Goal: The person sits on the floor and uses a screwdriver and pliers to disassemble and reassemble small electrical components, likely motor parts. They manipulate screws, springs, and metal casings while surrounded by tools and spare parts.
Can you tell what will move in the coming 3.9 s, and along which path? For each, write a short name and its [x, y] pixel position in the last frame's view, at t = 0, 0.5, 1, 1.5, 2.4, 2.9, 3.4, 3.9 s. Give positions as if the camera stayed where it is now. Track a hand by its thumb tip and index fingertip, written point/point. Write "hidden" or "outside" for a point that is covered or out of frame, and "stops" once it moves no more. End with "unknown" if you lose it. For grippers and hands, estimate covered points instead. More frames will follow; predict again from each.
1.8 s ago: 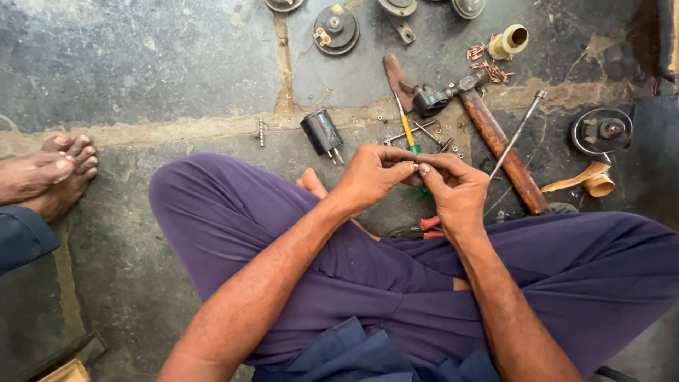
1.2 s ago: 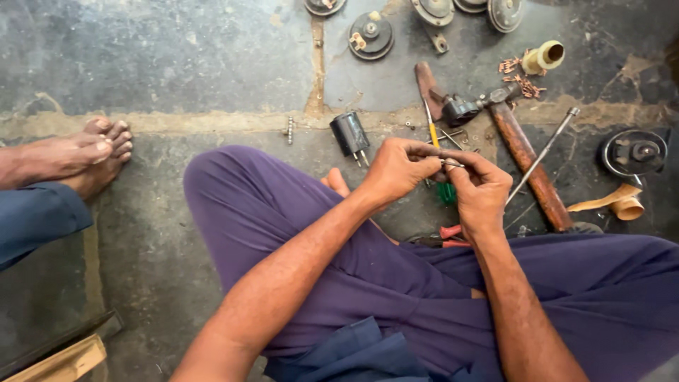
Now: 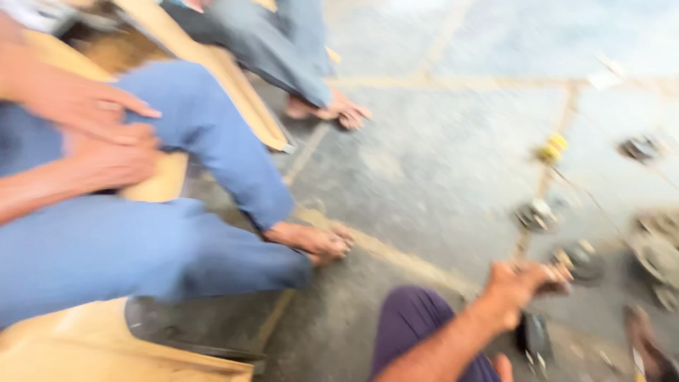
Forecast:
metal rod with copper contact plate: [556, 275] [553, 275] [572, 306] [597, 350] [581, 307] [588, 309] [581, 311] [583, 314]
small metal washer: hidden hidden outside [623, 377] [549, 375] [521, 374] [514, 370] hidden
left hand: [550, 268]/[555, 272] [553, 277]/[557, 281] [567, 303]/[574, 305] [591, 347]/[599, 346] [575, 307]/[584, 308] [567, 304]/[580, 305] stops

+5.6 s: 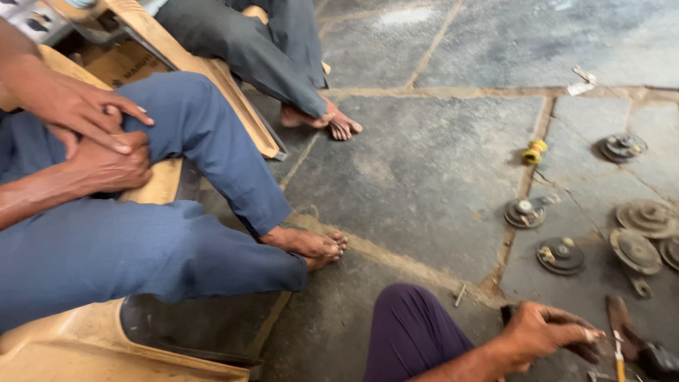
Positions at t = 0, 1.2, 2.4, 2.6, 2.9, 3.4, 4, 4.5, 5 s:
metal rod with copper contact plate: [596, 340] [592, 331] outside outside [624, 379] [606, 380] [615, 370] [492, 265] [498, 264]
black cylindrical solenoid housing: [510, 315] [510, 315] [510, 315] [510, 315] [510, 315] [510, 315] [510, 315] [492, 308] [561, 326]
small metal washer: hidden outside outside outside [623, 379] [606, 380] hidden hidden hidden
left hand: [585, 332]/[589, 334] [583, 326]/[588, 328] [604, 371]/[609, 371] [611, 376]/[617, 378] [613, 375]/[625, 377] [596, 377]/[610, 379] [601, 361]/[611, 363] [486, 266]/[495, 263] [488, 265]/[500, 264]
right hand: [539, 365]/[544, 363] outside/[556, 381] outside/[625, 379] outside/[626, 380] outside/[633, 379] outside/[622, 380] [621, 376]/[623, 370] [489, 325]/[510, 298] [527, 324]/[569, 301]

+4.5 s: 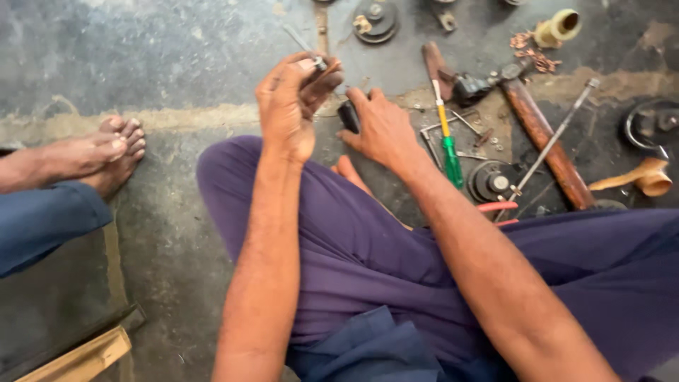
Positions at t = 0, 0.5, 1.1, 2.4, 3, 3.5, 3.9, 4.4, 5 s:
metal rod with copper contact plate: [314, 59] [320, 54] [321, 51] [314, 57] [453, 108] [443, 99] [461, 124] [470, 132] [472, 133]
black cylindrical solenoid housing: [350, 115] [406, 98] [389, 135] [385, 110] stops
red-handled pliers: [488, 215] [488, 215] [488, 215] [488, 215] [488, 215] [502, 204] [507, 138] stops
left hand: [307, 64]/[317, 56] [310, 62]/[323, 53] [311, 59]/[325, 51] [309, 73]/[319, 63] [436, 105]/[444, 105] [433, 99]/[442, 97] [450, 119]/[459, 117] [459, 133]/[467, 134] [459, 138]/[470, 134]
right hand: [345, 134]/[355, 93] [373, 113]/[404, 64] [377, 147]/[397, 114] [416, 239]/[424, 239] [468, 174]/[472, 173] [512, 219]/[507, 206] [485, 156]/[497, 136] [477, 139]/[479, 128] [481, 138]/[481, 126]

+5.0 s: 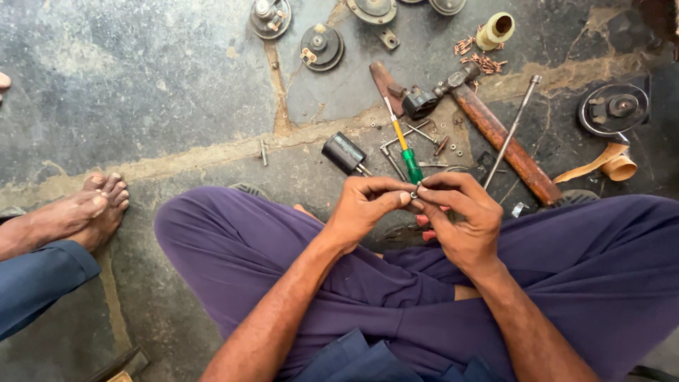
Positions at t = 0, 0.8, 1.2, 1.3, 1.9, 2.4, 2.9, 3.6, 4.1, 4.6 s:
metal rod with copper contact plate: [415, 193] [419, 200] [419, 201] [418, 200] [417, 202] [419, 199] [417, 207] [419, 211] [425, 203] [431, 213]
left hand: [404, 196]/[415, 189] [411, 200]/[420, 194] [411, 200]/[417, 187] [411, 201]/[416, 185] [411, 202]/[415, 192] [412, 200]/[415, 192] [412, 205]/[417, 199] [412, 212]/[424, 204] [418, 208]/[429, 197] [423, 214]/[430, 198]
right hand: [422, 200]/[420, 190] [428, 200]/[430, 193] [429, 199]/[428, 193] [428, 198]/[426, 193] [425, 204]/[421, 199] [426, 204]/[421, 197] [425, 209]/[420, 202] [427, 211]/[422, 207] [432, 204]/[425, 200] [438, 207]/[441, 198]

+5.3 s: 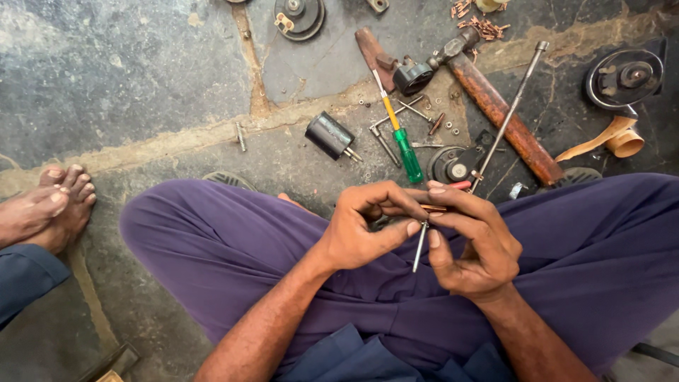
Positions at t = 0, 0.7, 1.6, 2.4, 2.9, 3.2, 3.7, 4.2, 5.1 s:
metal rod with copper contact plate: [422, 233] [419, 226] [419, 207] [419, 179] [420, 188] [416, 206] [421, 215] [374, 167] [365, 150]
red-handled pliers: [447, 195] [447, 195] [447, 195] [447, 195] [447, 195] [447, 195] [447, 195] [444, 212] [429, 193]
left hand: [413, 227]/[418, 215] [411, 219]/[416, 211] [409, 208]/[417, 203] [402, 183]/[418, 178] [407, 197]/[421, 177] [408, 200]/[418, 178] [406, 202]/[413, 180] [364, 167]/[363, 140] [357, 156]/[347, 122]
right hand: [431, 223]/[438, 211] [428, 216]/[434, 208] [426, 204]/[421, 199] [425, 201]/[430, 183] [430, 206]/[432, 194] [434, 206]/[437, 200] [438, 200]/[451, 194] [416, 231]/[401, 218] [419, 233]/[410, 190]

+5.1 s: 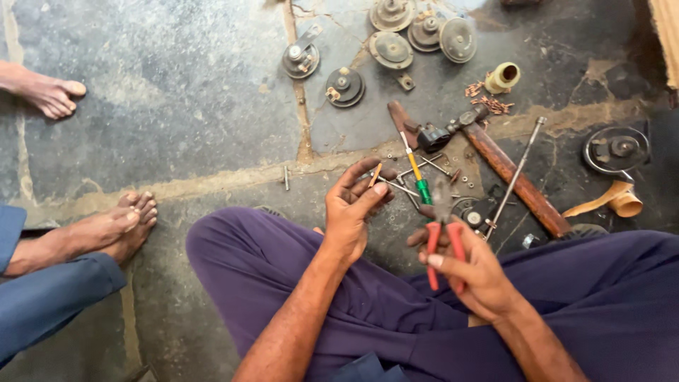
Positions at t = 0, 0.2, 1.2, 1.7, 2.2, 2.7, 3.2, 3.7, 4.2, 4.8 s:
metal rod with copper contact plate: [389, 183] [394, 182] [416, 195] [421, 195] [418, 190] [415, 189] [426, 205] [433, 214] [432, 213] [428, 200]
red-handled pliers: [443, 225] [433, 237] [428, 246] [434, 243] [428, 238] [449, 223] [454, 213] [456, 218] [458, 218] [452, 214]
left hand: [382, 187]/[376, 161] [376, 182]/[377, 164] [398, 202]/[404, 181] [405, 204]/[409, 184] [402, 194]/[409, 177] [395, 190]/[406, 173] [405, 199]/[418, 181] [408, 203]/[427, 194] [408, 203]/[426, 194] [410, 200]/[423, 183]
right hand: [433, 258]/[427, 221] [424, 259]/[411, 226] [437, 259]/[406, 247] [432, 256]/[410, 249] [421, 247]/[407, 237] [449, 233]/[446, 195] [459, 227]/[449, 189] [460, 228]/[452, 192] [469, 227]/[452, 190] [456, 227]/[444, 190]

